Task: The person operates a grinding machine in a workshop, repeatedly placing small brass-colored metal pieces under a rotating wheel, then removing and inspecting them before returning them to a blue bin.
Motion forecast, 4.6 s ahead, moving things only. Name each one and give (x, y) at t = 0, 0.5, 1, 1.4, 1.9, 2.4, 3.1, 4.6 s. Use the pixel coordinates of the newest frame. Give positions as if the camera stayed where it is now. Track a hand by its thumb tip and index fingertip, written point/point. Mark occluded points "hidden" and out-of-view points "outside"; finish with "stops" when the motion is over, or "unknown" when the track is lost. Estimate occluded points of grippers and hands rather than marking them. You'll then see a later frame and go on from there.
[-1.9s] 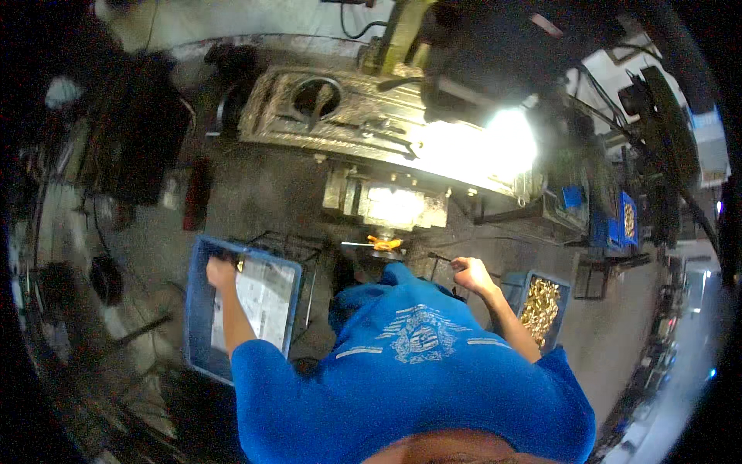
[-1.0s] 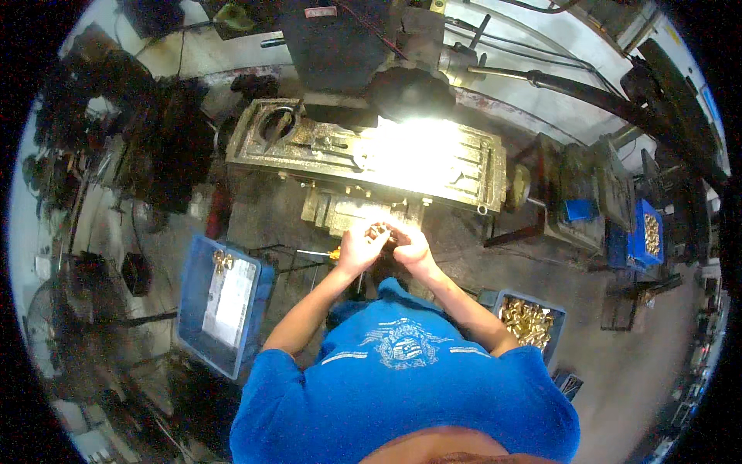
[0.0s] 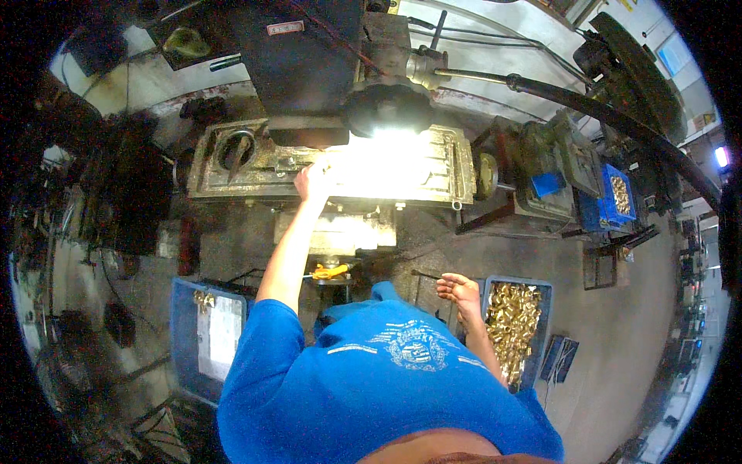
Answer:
wooden-handled brush: (238, 157) (238, 157) (234, 159) (300, 166) (303, 169) (233, 158) stops
long black-handled feed lever: (586, 104) (586, 104) (586, 104) (586, 104) (586, 104) (586, 104) hidden (451, 210)
left hand: (336, 168)/(329, 163) (269, 179)/(257, 176) (229, 177)/(226, 172) (280, 176)/(280, 174) (286, 173)/(285, 171) (233, 172)/(227, 168) (337, 174)/(322, 180) (333, 173)/(318, 182)

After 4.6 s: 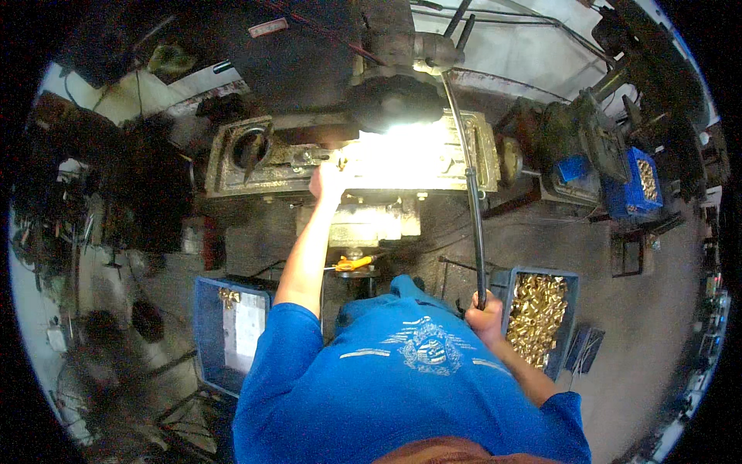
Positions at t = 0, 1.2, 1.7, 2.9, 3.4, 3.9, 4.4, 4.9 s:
long black-handled feed lever: (474, 200) (462, 193) (460, 190) (458, 185) stops
right hand: (470, 310)/(477, 308) (463, 293)/(468, 296) (460, 289)/(468, 293) (458, 282)/(465, 286) (459, 284)/(470, 289) (461, 285)/(469, 289) (457, 282)/(467, 288) (457, 280)/(466, 286)

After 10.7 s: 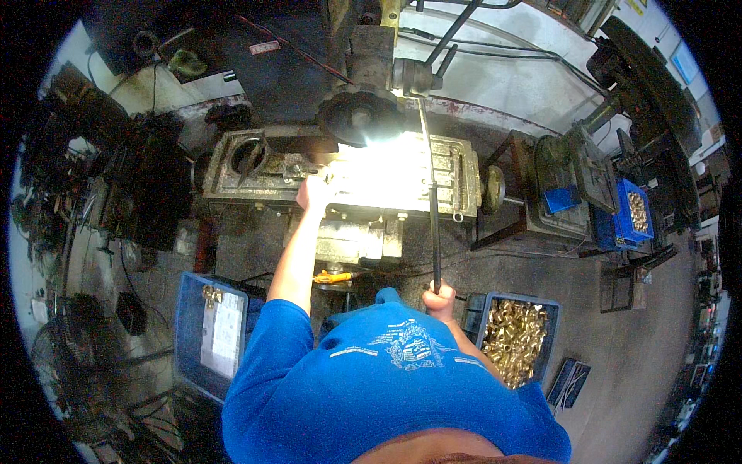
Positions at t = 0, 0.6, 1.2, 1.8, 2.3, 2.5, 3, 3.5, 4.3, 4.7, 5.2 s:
small brass fitting: (328, 179) (328, 178) (328, 179) (329, 178) (333, 179) (332, 180) (356, 215) (382, 256) (364, 262) stops
long black-handled feed lever: (434, 203) (433, 202) (433, 202) (439, 206) (550, 69) (550, 69) (550, 69) hidden hidden hidden hidden
left hand: (339, 179)/(323, 190) (339, 180)/(322, 190) (340, 179)/(323, 190) (340, 179)/(324, 188) (342, 179)/(330, 186) (340, 178)/(334, 177) (344, 182)/(341, 177) (384, 260)/(383, 252) (365, 263)/(365, 254) stops
right hand: (430, 290)/(435, 295) (430, 291)/(434, 294) (431, 289)/(433, 292) (430, 301)/(437, 306) (552, 380)/(540, 353) (522, 362)/(510, 344) (512, 349)/(500, 338) (419, 303)/(416, 268) (395, 273)/(390, 241) (375, 277)/(364, 261) (376, 275)/(364, 257)

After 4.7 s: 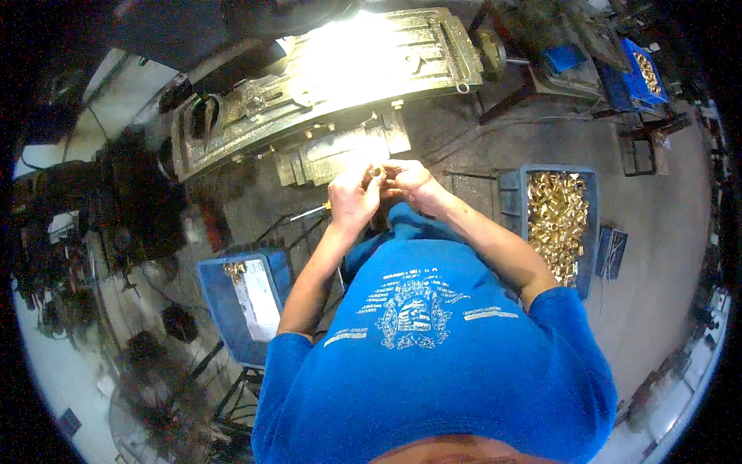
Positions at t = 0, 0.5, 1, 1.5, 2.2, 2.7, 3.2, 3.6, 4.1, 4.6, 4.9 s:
small brass fitting: (378, 173) (376, 170) (376, 155) (371, 137) (371, 134) (370, 139) (370, 142) (371, 143) (366, 140) (377, 145) (379, 145)
left hand: (378, 175)/(373, 164) (377, 173)/(370, 163) (376, 157)/(369, 147) (372, 140)/(366, 132) (377, 135)/(368, 128) (373, 139)/(365, 133) (374, 142)/(364, 140) (376, 145)/(365, 141) (355, 149)/(364, 138) (366, 153)/(375, 143) (370, 152)/(377, 143)
right hand: (390, 182)/(371, 168) (390, 180)/(369, 164) (391, 162)/(371, 149) (386, 142)/(367, 131) (384, 136)/(365, 129) (385, 139)/(364, 132) (380, 142)/(365, 137) (384, 148)/(366, 139) (389, 173)/(364, 147) (394, 179)/(371, 154) (397, 179)/(374, 154)

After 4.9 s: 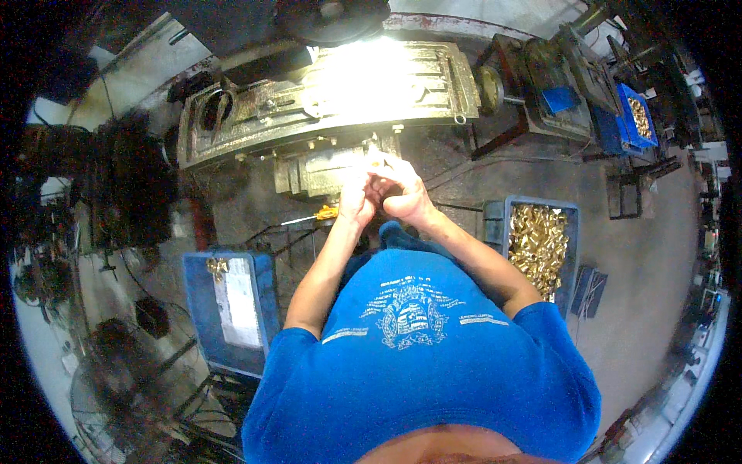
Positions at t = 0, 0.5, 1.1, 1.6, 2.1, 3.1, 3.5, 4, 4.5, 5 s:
small brass fitting: (377, 162) (381, 166) (378, 174) (380, 176) (414, 174) hidden hidden hidden hidden hidden
left hand: (367, 169)/(374, 161) (373, 166)/(376, 163) (381, 173)/(376, 172) (382, 176)/(378, 175) (415, 179)/(409, 179) (223, 198)/(224, 194) (179, 173)/(189, 172) (173, 158)/(181, 161) (173, 147)/(180, 163) (171, 141)/(178, 162)
right hand: (390, 196)/(371, 170) (397, 191)/(381, 161) (400, 187)/(383, 166) (402, 190)/(385, 168) (431, 193)/(414, 168) (541, 232)/(543, 226) (500, 213)/(502, 196) (461, 209)/(469, 190) (450, 215)/(455, 198) (439, 213)/(447, 196)

